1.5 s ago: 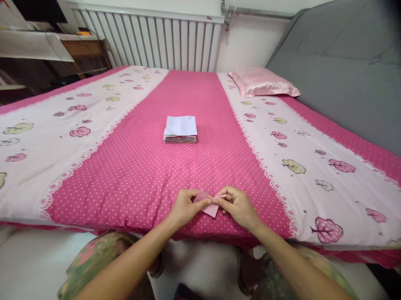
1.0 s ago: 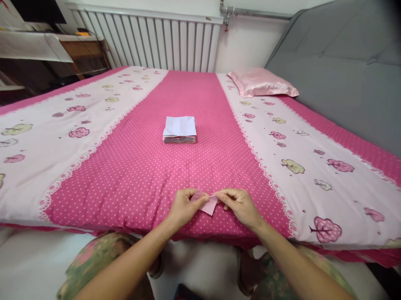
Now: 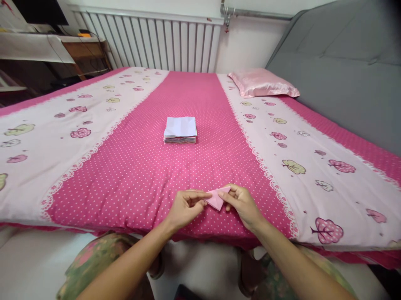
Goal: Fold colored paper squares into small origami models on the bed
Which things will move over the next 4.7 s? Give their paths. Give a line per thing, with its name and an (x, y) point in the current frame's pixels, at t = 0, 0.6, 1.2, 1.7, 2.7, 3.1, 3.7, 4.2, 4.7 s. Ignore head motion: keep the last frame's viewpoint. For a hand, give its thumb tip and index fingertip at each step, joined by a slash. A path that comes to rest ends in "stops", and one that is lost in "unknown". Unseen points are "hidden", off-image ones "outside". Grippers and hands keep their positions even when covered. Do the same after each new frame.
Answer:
left hand: (208, 202)/(213, 197) (210, 204)/(208, 196) (208, 199)/(216, 204) (212, 204)/(215, 201) (217, 210)/(213, 203) (217, 212)/(211, 197) (216, 207)/(211, 195) (211, 207)/(220, 191) (212, 196)/(214, 181)
right hand: (219, 193)/(218, 194) (215, 203)/(214, 201) (215, 202)/(215, 203) (219, 195)/(220, 187) (218, 196)/(215, 186) (217, 198)/(213, 185) (217, 198)/(210, 185) (219, 202)/(212, 185) (221, 197)/(210, 189)

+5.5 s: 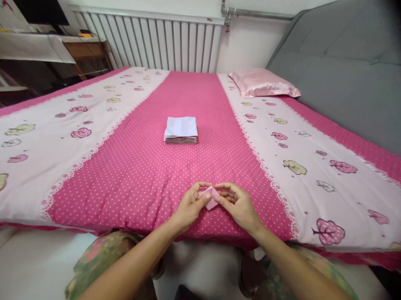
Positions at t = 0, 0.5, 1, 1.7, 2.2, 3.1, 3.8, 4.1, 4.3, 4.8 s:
left hand: (214, 193)/(213, 187) (211, 196)/(209, 190) (205, 204)/(212, 202) (205, 204)/(210, 199) (205, 202)/(209, 200) (205, 194)/(203, 201) (206, 194)/(208, 191) (207, 194)/(209, 193) stops
right hand: (216, 197)/(215, 188) (217, 191)/(217, 195) (223, 203)/(213, 198) (218, 207)/(211, 199) (214, 210)/(211, 200) (218, 196)/(214, 196) (218, 195)/(216, 195) (218, 193)/(216, 195) (217, 192)/(214, 193) (214, 195)/(210, 192)

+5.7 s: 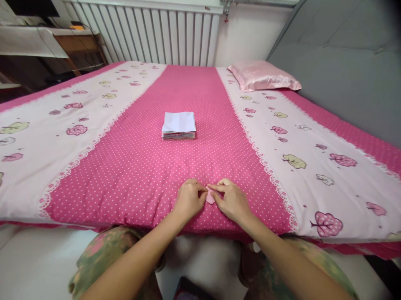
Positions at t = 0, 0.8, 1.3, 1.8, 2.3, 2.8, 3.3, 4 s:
folded pink origami paper: (210, 195) (211, 194) (213, 187) (212, 194) stops
left hand: (204, 192)/(208, 192) (196, 198)/(208, 190) (208, 191)/(211, 191) (211, 194)/(216, 192) (208, 193)/(214, 191) (211, 194)/(210, 193) stops
right hand: (214, 191)/(208, 185) (224, 197)/(209, 185) (219, 189)/(214, 190) (216, 192)/(212, 187) (220, 193)/(215, 192) (215, 196)/(215, 189) (216, 194)/(212, 192) (219, 194)/(216, 193)

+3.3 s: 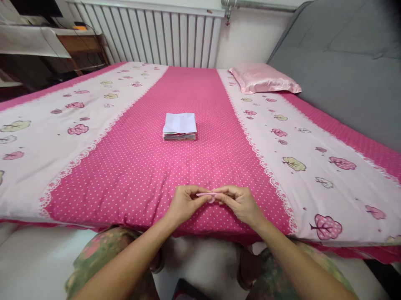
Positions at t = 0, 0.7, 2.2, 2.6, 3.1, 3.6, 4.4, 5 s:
left hand: (213, 197)/(215, 196) (211, 196)/(213, 195) (214, 195)/(212, 193) (216, 198)/(215, 193) (217, 199)/(214, 186) (218, 200)/(220, 196) (218, 201)/(221, 195) (211, 198)/(212, 184)
right hand: (216, 196)/(212, 193) (219, 195)/(216, 195) (219, 189)/(220, 185) (217, 194)/(218, 185) (216, 195)/(209, 181) (214, 196)/(205, 185) (216, 197)/(206, 187) (217, 194)/(209, 187)

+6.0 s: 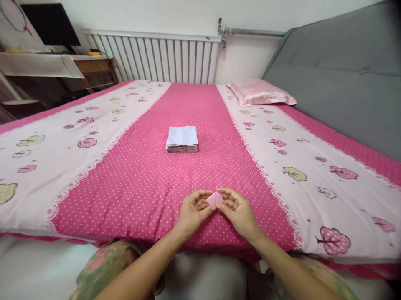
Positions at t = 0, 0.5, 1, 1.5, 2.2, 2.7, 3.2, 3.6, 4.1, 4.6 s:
folded pink origami paper: (215, 199) (218, 200) (238, 130) (228, 132) (227, 135) (226, 134) (221, 135) stops
left hand: (218, 206)/(212, 195) (222, 206)/(219, 213) (242, 134)/(238, 140) (231, 131)/(227, 137) (231, 134)/(226, 141) (228, 134)/(224, 140) (220, 136)/(220, 134) (220, 137)/(221, 136) (221, 138)/(224, 136) (222, 138)/(225, 137)
right hand: (218, 203)/(217, 191) (218, 201)/(217, 204) (242, 127)/(240, 133) (233, 125)/(229, 129) (228, 130)/(230, 137) (228, 129)/(227, 133) (223, 134)/(221, 135) (224, 135)/(222, 135) stops

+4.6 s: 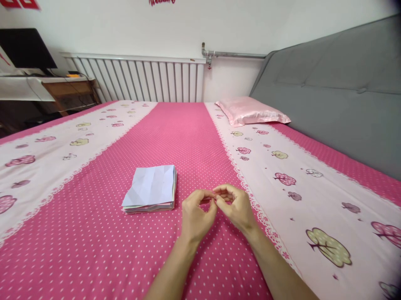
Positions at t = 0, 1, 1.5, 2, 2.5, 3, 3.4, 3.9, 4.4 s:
left hand: (213, 200)/(218, 197) (211, 202)/(213, 200) (207, 203)/(210, 201) (201, 202)/(205, 202) (199, 202)/(201, 204) (200, 202)/(204, 205) (202, 207)/(206, 207) (209, 204)/(209, 207) (205, 201)/(206, 208)
right hand: (216, 197)/(213, 192) (214, 200)/(212, 200) (213, 202)/(210, 201) (219, 199)/(215, 200) (222, 199)/(215, 199) (220, 197)/(216, 199) (218, 200)/(216, 199) (218, 201)/(214, 199) (219, 203)/(214, 205)

